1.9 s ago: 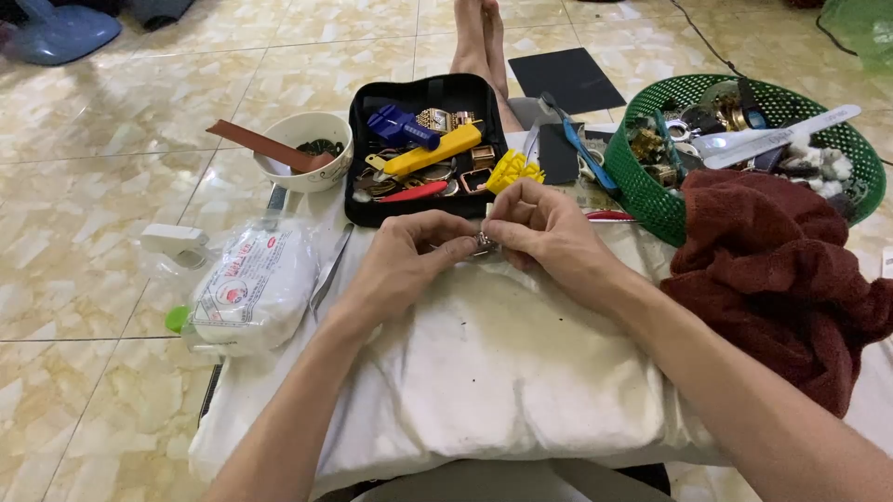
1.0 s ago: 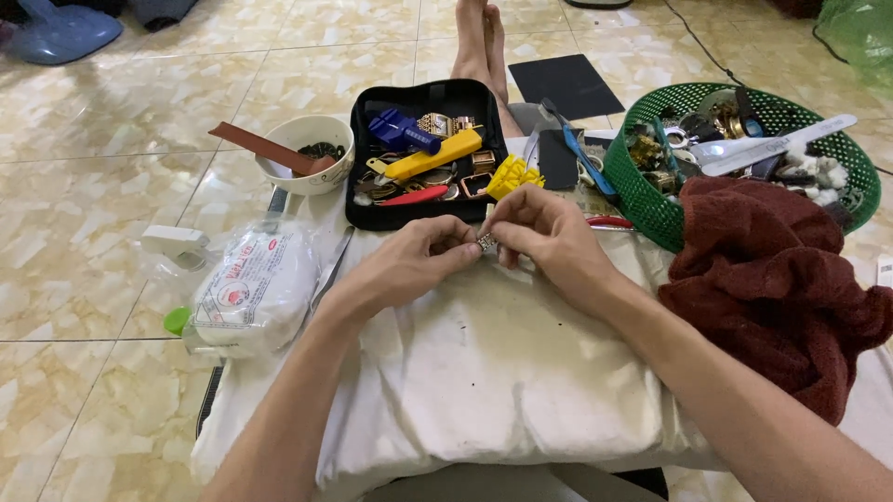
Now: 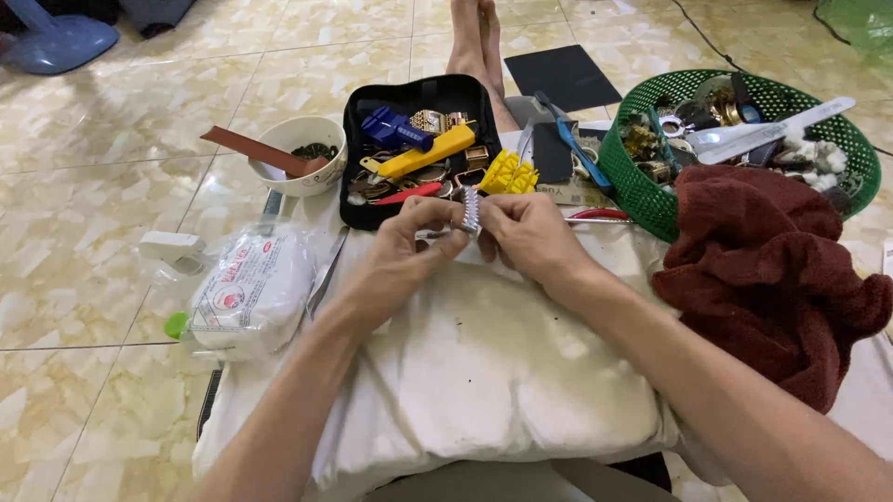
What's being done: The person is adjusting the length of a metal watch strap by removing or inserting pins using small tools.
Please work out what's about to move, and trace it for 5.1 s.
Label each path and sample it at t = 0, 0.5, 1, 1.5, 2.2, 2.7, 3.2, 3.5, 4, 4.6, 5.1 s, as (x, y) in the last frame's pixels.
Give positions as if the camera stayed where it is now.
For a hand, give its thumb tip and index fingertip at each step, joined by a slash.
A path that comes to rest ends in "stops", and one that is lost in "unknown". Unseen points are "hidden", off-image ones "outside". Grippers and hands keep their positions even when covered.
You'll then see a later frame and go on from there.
silver watch with rectangular face: (470, 211) (482, 218) (471, 216) (470, 221) (424, 193) (401, 152) (428, 172) stops
left hand: (475, 235)/(473, 223) (473, 239)/(474, 226) (483, 230)/(470, 206) (487, 246)/(465, 206) (430, 191)/(446, 191) (398, 165)/(412, 167) (415, 186)/(419, 175) (431, 188)/(433, 175) (441, 204)/(425, 184) stops
right hand: (469, 205)/(471, 246) (480, 215)/(468, 187) (461, 239)/(466, 166) (482, 239)/(467, 169) (464, 243)/(445, 213) (464, 248)/(450, 233) (462, 248)/(450, 235) (460, 248)/(450, 237) (475, 235)/(461, 223) (608, 178)/(646, 162) (618, 163)/(652, 179)

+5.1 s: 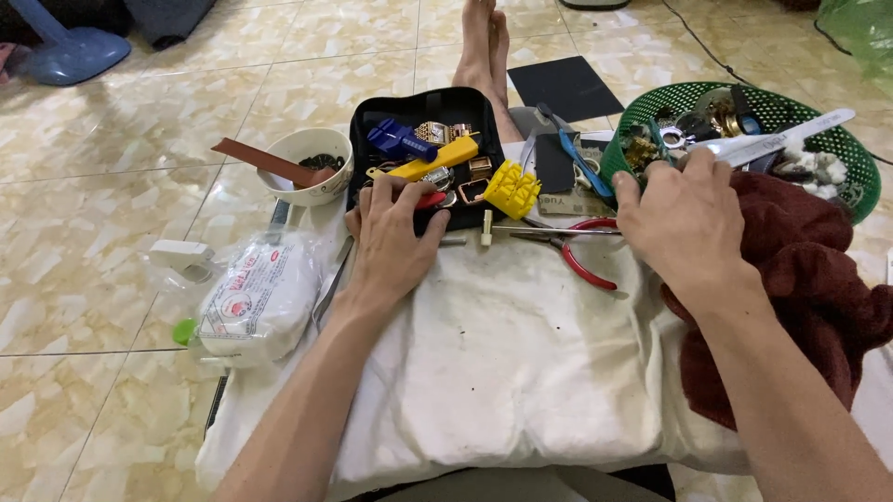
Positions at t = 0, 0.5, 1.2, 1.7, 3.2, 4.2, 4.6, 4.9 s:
gold metal-strap watch: hidden hidden hidden hidden (453, 212) (431, 207) (437, 181) (440, 180)
left hand: (446, 215)/(433, 190) (446, 216)/(431, 191) (445, 215)/(434, 191) (444, 214)/(433, 190) (435, 190)/(454, 199) (414, 189)/(457, 161) (438, 197)/(438, 166) (438, 189)/(439, 172)
right hand: (620, 173)/(654, 188) (610, 195)/(656, 179) (607, 202)/(659, 194) (605, 186)/(674, 135) (483, 262)/(464, 204) (490, 260)/(482, 192) (520, 235)/(519, 234) (518, 235)/(516, 231)

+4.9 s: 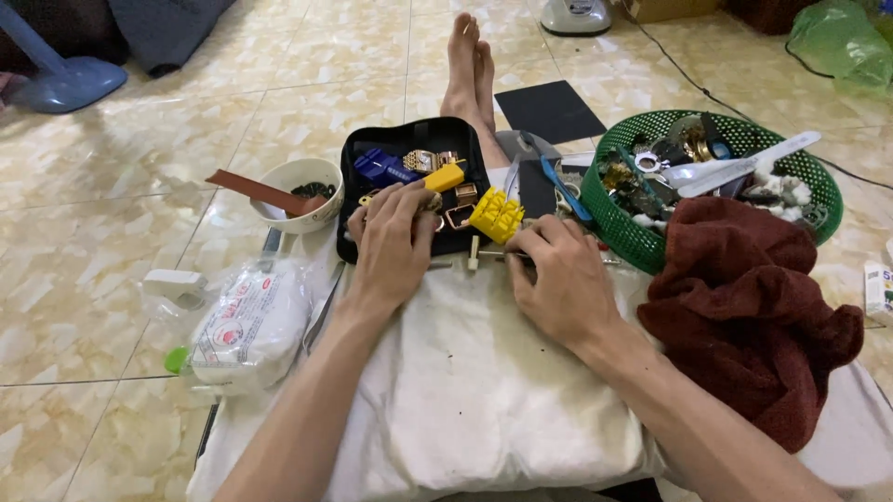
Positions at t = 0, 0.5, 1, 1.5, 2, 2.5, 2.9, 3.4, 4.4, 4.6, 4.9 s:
silver watch strap with round case: hidden hidden hidden (656, 149) (480, 217) (459, 263) (462, 261) (457, 256) (462, 245) stops
left hand: (431, 212)/(431, 196) (439, 219)/(432, 191) (440, 220)/(434, 192) (439, 221)/(432, 193) (451, 228)/(458, 186) (465, 288)/(452, 264) (464, 277)/(446, 266) (460, 271)/(433, 264) (458, 264)/(423, 261) (432, 237)/(432, 224) (442, 245)/(440, 224)
right hand: (509, 257)/(506, 253) (620, 241)/(670, 218) (623, 121)/(658, 141) (628, 145)/(643, 177) (497, 214)/(487, 209) (474, 260)/(474, 243) (477, 254)/(471, 251) (475, 254)/(469, 246) (488, 245)/(482, 237) (492, 236)/(482, 217) (468, 260)/(468, 237)

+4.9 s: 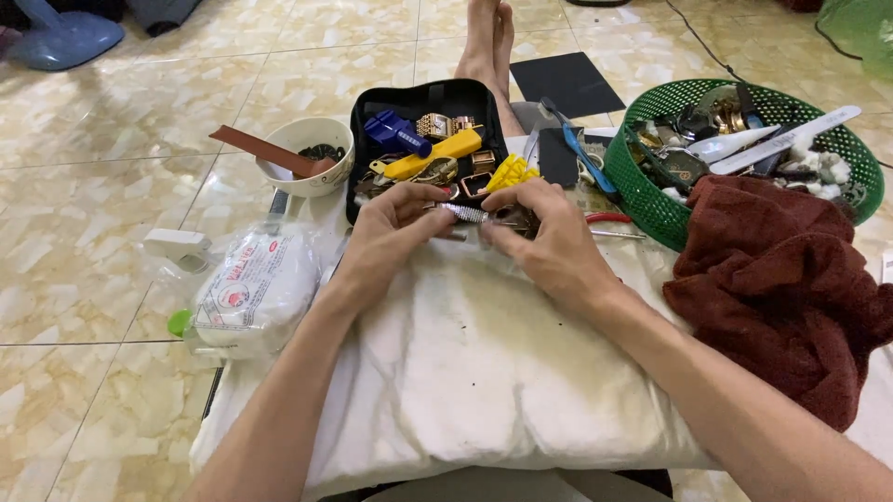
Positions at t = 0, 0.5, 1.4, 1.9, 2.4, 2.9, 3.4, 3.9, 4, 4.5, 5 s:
silver watch strap with round case: (473, 215) (472, 205) (474, 212) (474, 211) (477, 209) (478, 204) (455, 224) (458, 220) (457, 219) (466, 211) (462, 211)
left hand: (456, 213)/(453, 192) (446, 207)/(446, 199) (451, 227)/(432, 209) (452, 229)/(414, 216) (454, 210)/(426, 205) (451, 212)/(428, 205) (411, 208)/(408, 197) (472, 232)/(465, 216) (471, 234)/(464, 215) (467, 214)/(460, 208) (440, 184)/(464, 202)
right hand: (482, 230)/(483, 206) (495, 199)/(488, 199) (506, 213)/(485, 191) (507, 209)/(486, 189) (509, 208)/(495, 196) (512, 204)/(500, 195) (483, 227)/(482, 212) (480, 224)/(478, 207) (485, 220)/(485, 202) (491, 210)/(489, 196) (494, 208)/(487, 188)

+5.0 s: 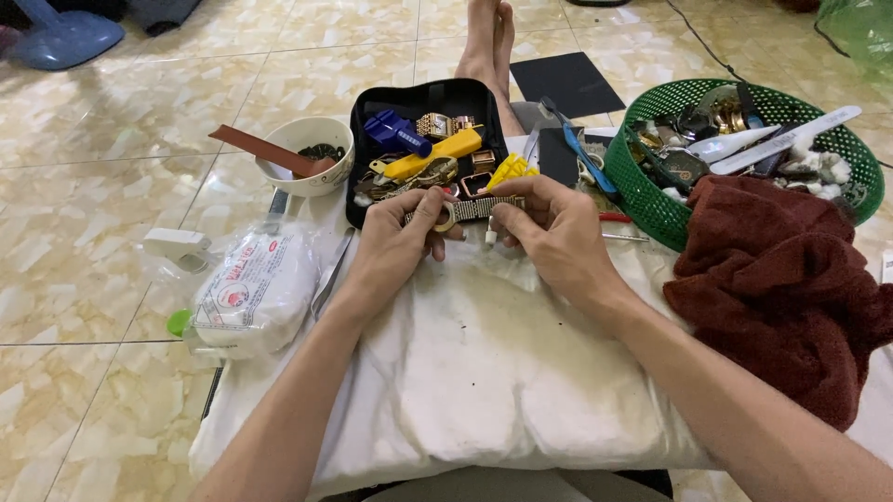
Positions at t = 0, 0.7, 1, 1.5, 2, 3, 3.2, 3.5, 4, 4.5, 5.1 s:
silver watch strap with round case: (462, 211) (466, 206) (465, 207) (465, 215) (465, 215) (475, 210) (459, 218) (469, 213) (463, 229) (458, 228) (454, 230)
left hand: (440, 184)/(464, 202) (456, 197)/(459, 197) (464, 219)/(458, 204) (464, 228)/(456, 213) (466, 225)/(454, 213) (470, 219)/(470, 198) (477, 231)/(471, 208) (471, 223)/(465, 214) (497, 237)/(479, 219) (492, 234)/(475, 215) (483, 233)/(473, 222)
right hand: (494, 208)/(487, 188) (491, 214)/(496, 185) (499, 209)/(501, 186) (498, 209)/(501, 190) (498, 211)/(503, 195) (497, 212)/(497, 181) (491, 215)/(495, 194) (490, 215)/(494, 201) (489, 217)/(485, 203) (490, 233)/(480, 208) (484, 229)/(481, 214)

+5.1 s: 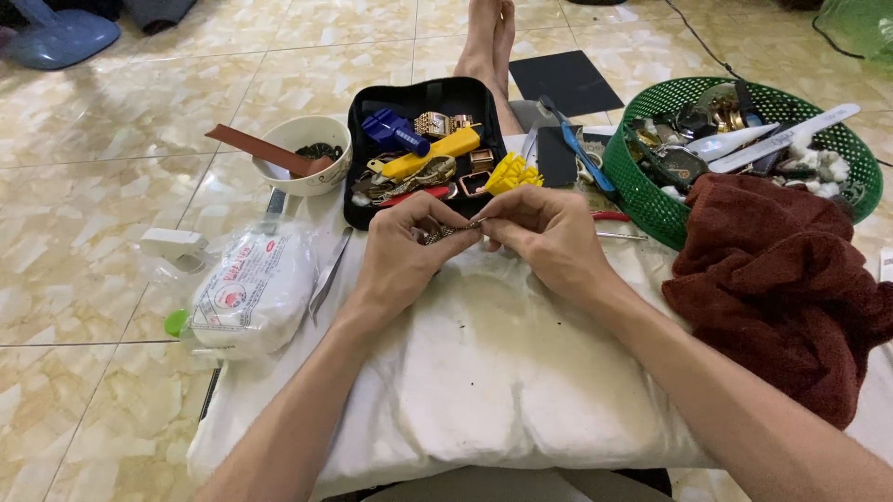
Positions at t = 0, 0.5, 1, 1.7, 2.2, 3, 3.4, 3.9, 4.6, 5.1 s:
silver watch strap with round case: (452, 230) (454, 231) (461, 227) (456, 226) (457, 210) (460, 206) (466, 224) (650, 156) (605, 158) (622, 148)
left hand: (481, 233)/(471, 221) (482, 234)/(462, 224) (482, 234)/(457, 232) (474, 234)/(445, 236) (470, 220)/(442, 222) (445, 174)/(461, 180) (440, 189)/(451, 248) (483, 229)/(485, 241) (570, 227)/(583, 224) (548, 221)/(554, 218)
right hand: (482, 228)/(478, 214) (487, 218)/(483, 206) (488, 218)/(484, 204) (482, 224)/(481, 207) (478, 229)/(474, 210) (477, 231)/(471, 222) (476, 240)/(472, 229) (629, 162)/(644, 148) (617, 150)/(606, 151) (667, 146)/(669, 158)

